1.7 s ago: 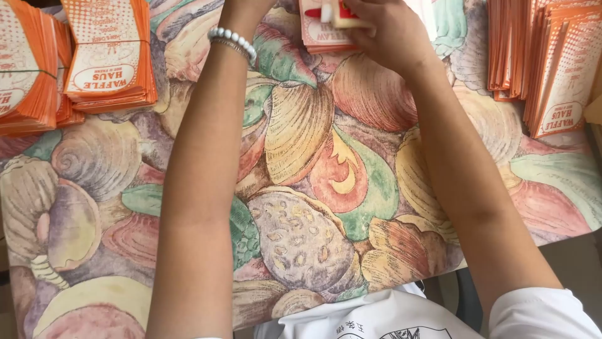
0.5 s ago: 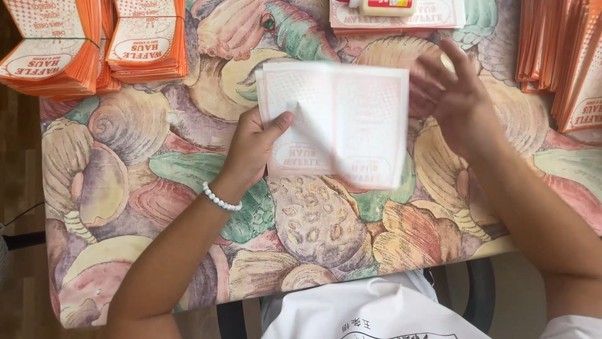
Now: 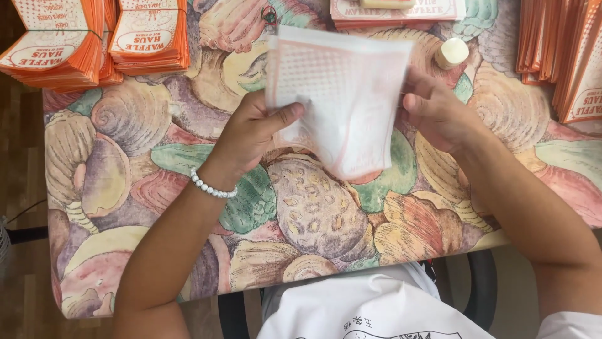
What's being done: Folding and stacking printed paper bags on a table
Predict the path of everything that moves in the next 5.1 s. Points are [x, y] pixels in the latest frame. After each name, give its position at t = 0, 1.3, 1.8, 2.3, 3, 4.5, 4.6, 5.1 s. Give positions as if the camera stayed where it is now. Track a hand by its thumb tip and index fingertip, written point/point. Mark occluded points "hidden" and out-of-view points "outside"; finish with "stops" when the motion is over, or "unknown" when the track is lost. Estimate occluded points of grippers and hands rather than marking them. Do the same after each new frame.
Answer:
printed Waffle Haus paper sheets: [337, 99] [362, 83] [362, 81] [364, 85] [389, 177] [358, 151] stops
left hand: [300, 108]/[310, 92] [285, 91]/[295, 96] [286, 92]/[295, 101] [285, 92]/[294, 102] [309, 168]/[293, 119] [300, 112]/[299, 113] [300, 112]/[301, 111] [298, 110]/[301, 108]
right hand: [401, 102]/[375, 75] [404, 94]/[419, 81] [399, 94]/[408, 83] [389, 120]/[437, 23] [375, 110]/[385, 111] [343, 101]/[341, 101] stops

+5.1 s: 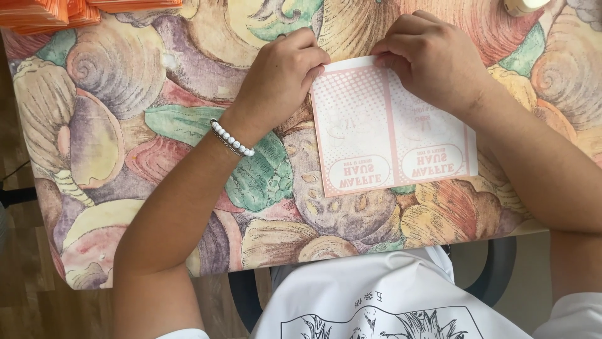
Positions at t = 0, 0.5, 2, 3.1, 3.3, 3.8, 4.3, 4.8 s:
left hand: [321, 67]/[326, 65] [320, 64]/[326, 64] [323, 65]/[325, 68] [317, 68]/[325, 68] [307, 65]/[326, 68] [334, 70]/[316, 83] [338, 73]/[314, 90] [334, 70]/[318, 85]
right hand: [378, 55]/[377, 54] [378, 55]/[376, 52] [337, 193]/[335, 178] [396, 54]/[383, 59] [402, 58]/[383, 65] [394, 72]/[376, 70] [386, 75]/[374, 67] [394, 70]/[361, 67]

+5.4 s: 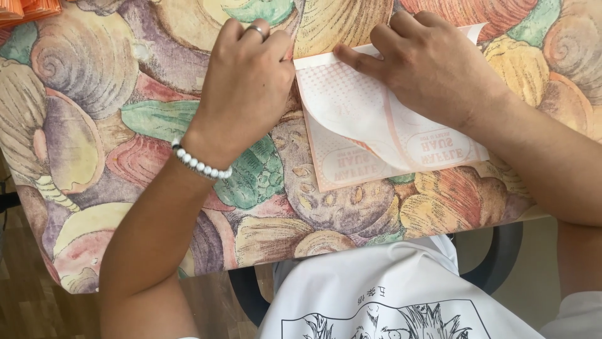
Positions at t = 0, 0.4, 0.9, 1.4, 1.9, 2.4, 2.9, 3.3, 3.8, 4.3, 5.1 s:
left hand: [284, 54]/[279, 75] [329, 102]/[341, 55] [344, 110]/[337, 52] [345, 105]/[338, 49] [340, 91]/[350, 49] [368, 95]/[363, 41] [379, 103]/[379, 34] [378, 102]/[380, 32] [375, 79]/[398, 28] [376, 88]/[391, 32] [378, 83]/[404, 29]
right hand: [381, 53]/[340, 51] [378, 52]/[364, 42] [374, 55]/[363, 50] [360, 52]/[382, 55] [388, 47]/[403, 50] [403, 42]/[411, 44] [437, 42]/[413, 35] [439, 40]/[410, 34] [462, 30]/[454, 35] [462, 31]/[441, 29] [455, 30]/[421, 38]

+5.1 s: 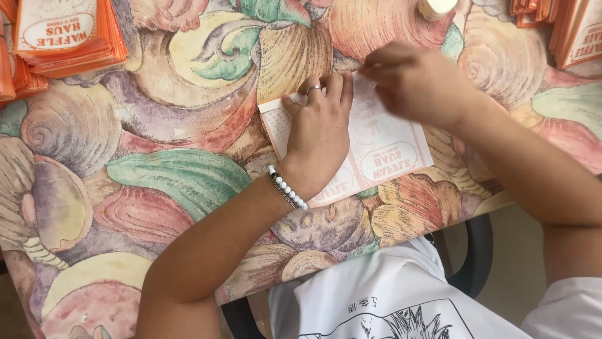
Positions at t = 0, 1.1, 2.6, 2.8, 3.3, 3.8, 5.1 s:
printed Waffle Haus paper sheets: [346, 134] [344, 139] [352, 73] [345, 97] [352, 166] [333, 160] [336, 159]
left hand: [333, 117]/[345, 74] [285, 118]/[286, 117] [310, 98]/[314, 83] [311, 112]/[319, 94] [313, 160]/[318, 147] [280, 144]/[271, 117] [285, 143]/[260, 124]
right hand: [384, 71]/[360, 79] [390, 72]/[370, 72] [317, 59]/[332, 2] [270, 30]/[280, 23] [282, 79]/[286, 79] [271, 95]/[276, 97] [275, 99]/[276, 100]

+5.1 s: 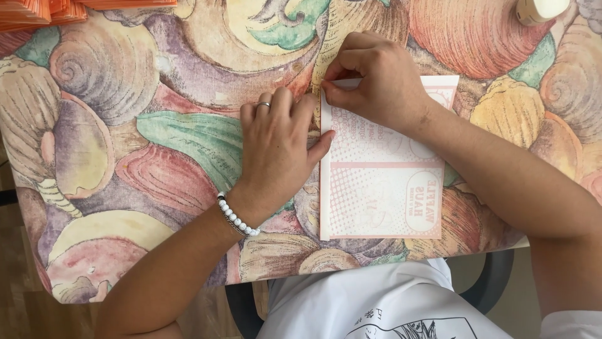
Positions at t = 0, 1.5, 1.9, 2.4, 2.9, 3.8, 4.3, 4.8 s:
left hand: [333, 133]/[311, 107] [330, 133]/[321, 89] [329, 134]/[318, 89] [328, 134]/[318, 84] [332, 133]/[322, 78] [339, 124]/[351, 91] [340, 122]/[362, 87] [346, 133]/[359, 87]
right hand: [330, 81]/[332, 83] [340, 97]/[362, 102] [344, 98]/[357, 101] [350, 97]/[353, 98] [343, 100]/[352, 97] [444, 102]/[429, 101] [437, 104]/[403, 89] [433, 105]/[400, 87]

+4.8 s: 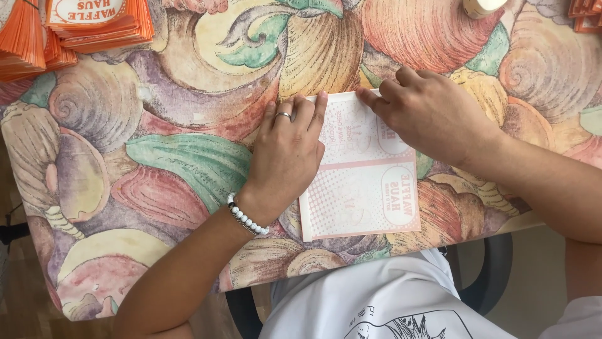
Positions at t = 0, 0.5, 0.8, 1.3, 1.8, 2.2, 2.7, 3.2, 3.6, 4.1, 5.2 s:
printed Waffle Haus paper sheets: [357, 164] [356, 164] [357, 163] [357, 164] [358, 164] [360, 164] [358, 165] [356, 164] [356, 164] [361, 167] [355, 72]
left hand: [318, 137]/[323, 94] [319, 130]/[332, 94] [316, 128]/[328, 95] [323, 127]/[331, 94] [314, 125]/[344, 93] [317, 122]/[348, 92] [326, 128]/[344, 91] [316, 131]/[309, 101] [303, 132]/[302, 100] [317, 122]/[302, 110] [289, 88]/[292, 77]
right hand: [396, 103]/[363, 89] [391, 102]/[353, 90] [393, 103]/[368, 90] [403, 93]/[399, 98] [404, 96]/[383, 90] [402, 94]/[401, 99] [410, 93]/[392, 93] [411, 101]/[408, 99] [386, 108]/[377, 104] [396, 107]/[386, 75] [384, 73]/[383, 47]

